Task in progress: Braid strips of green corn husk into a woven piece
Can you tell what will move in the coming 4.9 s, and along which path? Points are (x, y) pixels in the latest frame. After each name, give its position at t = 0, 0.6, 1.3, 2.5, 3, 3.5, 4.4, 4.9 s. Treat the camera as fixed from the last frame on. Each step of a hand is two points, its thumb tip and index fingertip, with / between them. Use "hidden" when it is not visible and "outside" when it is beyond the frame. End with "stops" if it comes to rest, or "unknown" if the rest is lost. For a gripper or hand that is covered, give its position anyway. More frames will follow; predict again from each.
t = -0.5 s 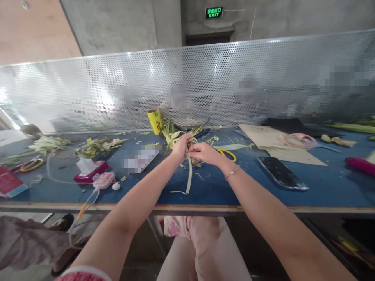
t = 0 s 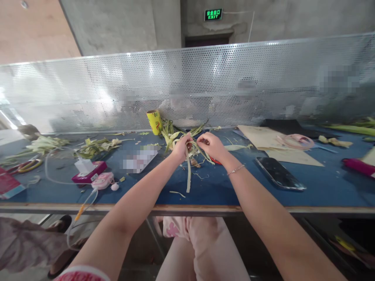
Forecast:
pale green corn husk braid: (192, 148) (192, 146) (193, 142) (187, 143) (183, 156) (182, 156) (185, 144) (185, 144)
left hand: (190, 131)/(190, 141) (191, 132)/(191, 141) (196, 137)/(193, 141) unknown
right hand: (198, 143)/(198, 145) (195, 145)/(198, 147) (199, 138)/(199, 132) (190, 148)/(184, 138) (186, 157)/(182, 157) (188, 159)/(175, 152) (193, 149)/(190, 145) (188, 153)/(185, 150)

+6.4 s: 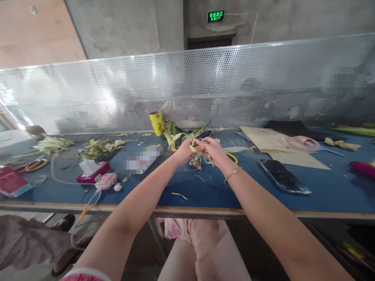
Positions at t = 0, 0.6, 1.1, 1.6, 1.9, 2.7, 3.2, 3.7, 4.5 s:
left hand: (208, 148)/(198, 145) (201, 141)/(195, 142) (200, 141)/(194, 142) (200, 143)/(194, 143) (203, 143)/(195, 144) (206, 149)/(200, 149) (199, 137)/(199, 145) (201, 139)/(199, 146) (203, 142)/(201, 149)
right hand: (194, 139)/(202, 145) (198, 151)/(196, 149) (201, 146)/(200, 148) (208, 137)/(215, 137) (207, 137)/(204, 139) (197, 141)/(198, 143) (199, 137)/(197, 144) (202, 140)/(199, 141) (209, 134)/(208, 130)

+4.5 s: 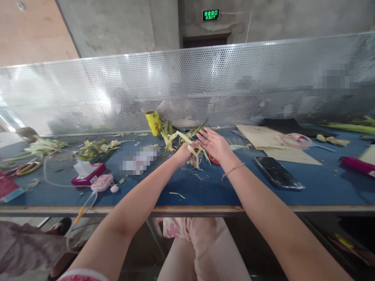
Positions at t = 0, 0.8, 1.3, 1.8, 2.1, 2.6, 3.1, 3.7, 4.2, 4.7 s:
left hand: (200, 141)/(198, 148) (204, 142)/(201, 150) (198, 141)/(196, 150) (190, 139)/(191, 146) (191, 139)/(190, 145) (194, 140)/(192, 147) (195, 143)/(192, 146) (197, 147)/(192, 146) (199, 146)/(194, 145) (199, 151)/(197, 146)
right hand: (206, 133)/(205, 130) (200, 140)/(198, 142) (206, 138)/(207, 137) (210, 135)/(208, 129) (211, 132)/(211, 124) (214, 128)/(214, 119) (193, 144)/(194, 143) (190, 150)/(194, 147) stops

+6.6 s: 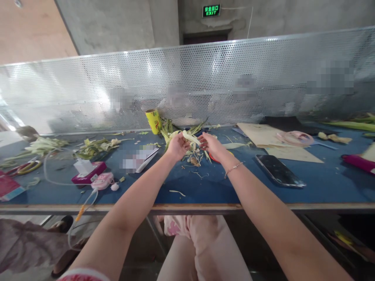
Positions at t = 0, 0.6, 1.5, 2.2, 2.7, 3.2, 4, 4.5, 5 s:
right hand: (201, 131)/(199, 138) (198, 132)/(195, 137) (199, 132)/(197, 135) (192, 135)/(191, 137) (208, 128)/(206, 133) (199, 130)/(199, 136) (199, 131)/(198, 135) (200, 130)/(199, 135) (202, 130)/(201, 135)

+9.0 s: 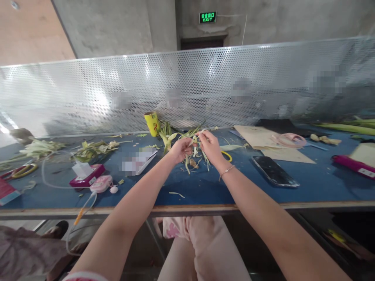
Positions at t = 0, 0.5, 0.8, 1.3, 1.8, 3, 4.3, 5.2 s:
left hand: (193, 139)/(193, 141) (195, 135)/(194, 140) (194, 139)/(191, 142) (186, 136)/(184, 141) (191, 134)/(189, 140) (189, 136)/(186, 141) (186, 134)/(185, 139) unknown
right hand: (199, 133)/(196, 137) (194, 137)/(195, 141) (194, 140)/(195, 143) (193, 139)/(197, 145) (199, 133)/(202, 140) (192, 140)/(193, 143) (194, 138)/(197, 142) (192, 136)/(196, 142)

